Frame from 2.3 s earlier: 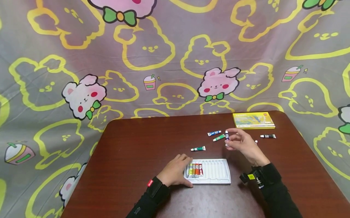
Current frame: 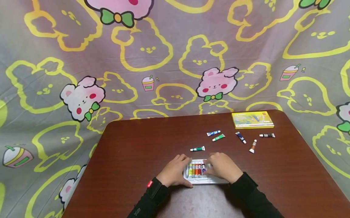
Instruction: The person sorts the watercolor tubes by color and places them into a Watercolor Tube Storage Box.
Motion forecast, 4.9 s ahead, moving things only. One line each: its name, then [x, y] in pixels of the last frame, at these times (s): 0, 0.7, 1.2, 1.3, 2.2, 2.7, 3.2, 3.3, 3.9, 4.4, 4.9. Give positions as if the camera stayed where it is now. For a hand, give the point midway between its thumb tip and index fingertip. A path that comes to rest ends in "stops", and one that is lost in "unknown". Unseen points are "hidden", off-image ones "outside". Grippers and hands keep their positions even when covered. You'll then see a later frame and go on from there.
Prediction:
light blue paint tube: [213, 133] [213, 133] [211, 134] [211, 134] [211, 130] [210, 134] [210, 137] [210, 142] [207, 167] [208, 170] [208, 170]
right hand: [195, 166] [208, 142] [206, 130] [205, 131] [200, 128] [200, 134] [200, 138] [200, 141] [197, 166] stops

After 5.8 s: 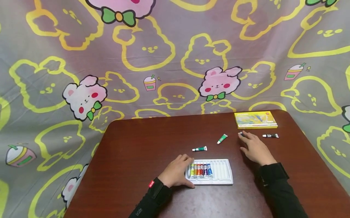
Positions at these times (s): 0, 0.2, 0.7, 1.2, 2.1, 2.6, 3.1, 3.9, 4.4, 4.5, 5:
dark blue paint tube: [242, 136] [241, 139] [243, 144] [238, 141] [242, 134] [242, 133] [239, 133] [212, 170] stops
right hand: [229, 140] [231, 145] [234, 144] [231, 141] [234, 126] [230, 130] [226, 131] [201, 166] [200, 166] [200, 166] [207, 153]

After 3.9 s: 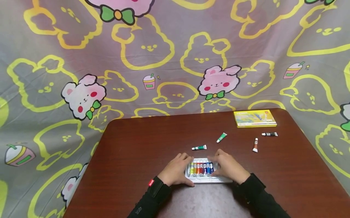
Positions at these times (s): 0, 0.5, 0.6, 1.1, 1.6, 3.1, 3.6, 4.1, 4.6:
light green paint tube: [221, 137] [221, 137] [221, 137] [221, 137] [220, 140] [223, 135] [218, 151] [216, 167] [215, 167]
right hand: [200, 165] [200, 165] [200, 165] [206, 151] [212, 140] [210, 134] [206, 149] [204, 163] [205, 169]

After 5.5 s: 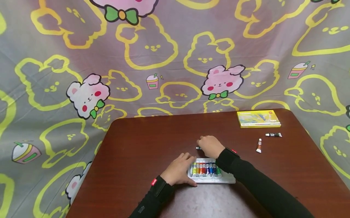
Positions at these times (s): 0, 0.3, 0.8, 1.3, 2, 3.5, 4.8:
dark green paint tube: [200, 148] [206, 141] [216, 142] [219, 148] [221, 168] stops
brown paint tube: [259, 145] [259, 145] [259, 145] [259, 145] [259, 145] [259, 145] [245, 141]
right hand: [193, 146] [195, 141] [206, 141] [210, 146] [211, 165] [244, 140] [235, 135]

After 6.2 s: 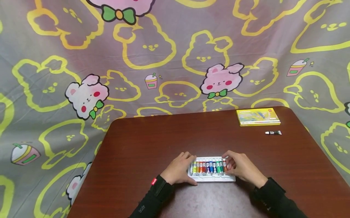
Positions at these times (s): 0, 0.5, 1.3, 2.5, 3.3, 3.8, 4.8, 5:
dark blue paint tube: [215, 168] [215, 168] [215, 168] [215, 168] [215, 168] [215, 168] [216, 170] [218, 175]
light green paint tube: [218, 168] [218, 168] [218, 168] [218, 168] [218, 168] [218, 168] [219, 170] [221, 177]
dark green paint tube: [222, 168] [222, 168] [222, 168] [222, 168] [222, 168] [222, 168] [222, 170] [224, 178]
brown paint tube: [225, 166] [225, 167] [225, 168] [225, 168] [225, 168] [225, 168] [226, 170] [228, 180]
black paint tube: [273, 133] [273, 133] [272, 135] [250, 133] [229, 165] [229, 167] [229, 170] [231, 181]
right hand: [214, 164] [214, 165] [261, 135] [237, 133] [216, 163] [217, 165] [217, 168] [218, 174]

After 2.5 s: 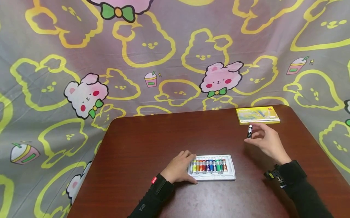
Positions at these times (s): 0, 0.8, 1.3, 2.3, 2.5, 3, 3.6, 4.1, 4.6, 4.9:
purple paint tube: [208, 167] [208, 167] [208, 167] [209, 168] [210, 170] [213, 180] stops
light blue paint tube: [212, 167] [212, 167] [212, 167] [212, 168] [214, 172] [213, 184] stops
dark blue paint tube: [215, 167] [215, 167] [215, 167] [215, 168] [217, 173] [214, 188] stops
light green paint tube: [218, 167] [218, 167] [218, 167] [219, 169] [221, 175] [215, 191] stops
dark green paint tube: [221, 167] [221, 167] [221, 167] [222, 169] [223, 176] [215, 195] stops
brown paint tube: [225, 167] [225, 167] [225, 167] [225, 169] [227, 178] [216, 200] stops
black paint tube: [250, 131] [228, 164] [229, 165] [229, 169] [231, 179] [217, 204] stops
white plastic paint tray: [212, 168] [212, 168] [212, 168] [212, 169] [212, 174] [214, 184] stops
yellow watercolor box: [258, 115] [258, 115] [258, 115] [258, 115] [258, 115] [258, 115] [258, 115] [250, 116] [212, 124] [208, 126]
right hand: [236, 131] [216, 162] [217, 163] [216, 167] [218, 172] [216, 188] [240, 139] [244, 122] [207, 128] [204, 127]

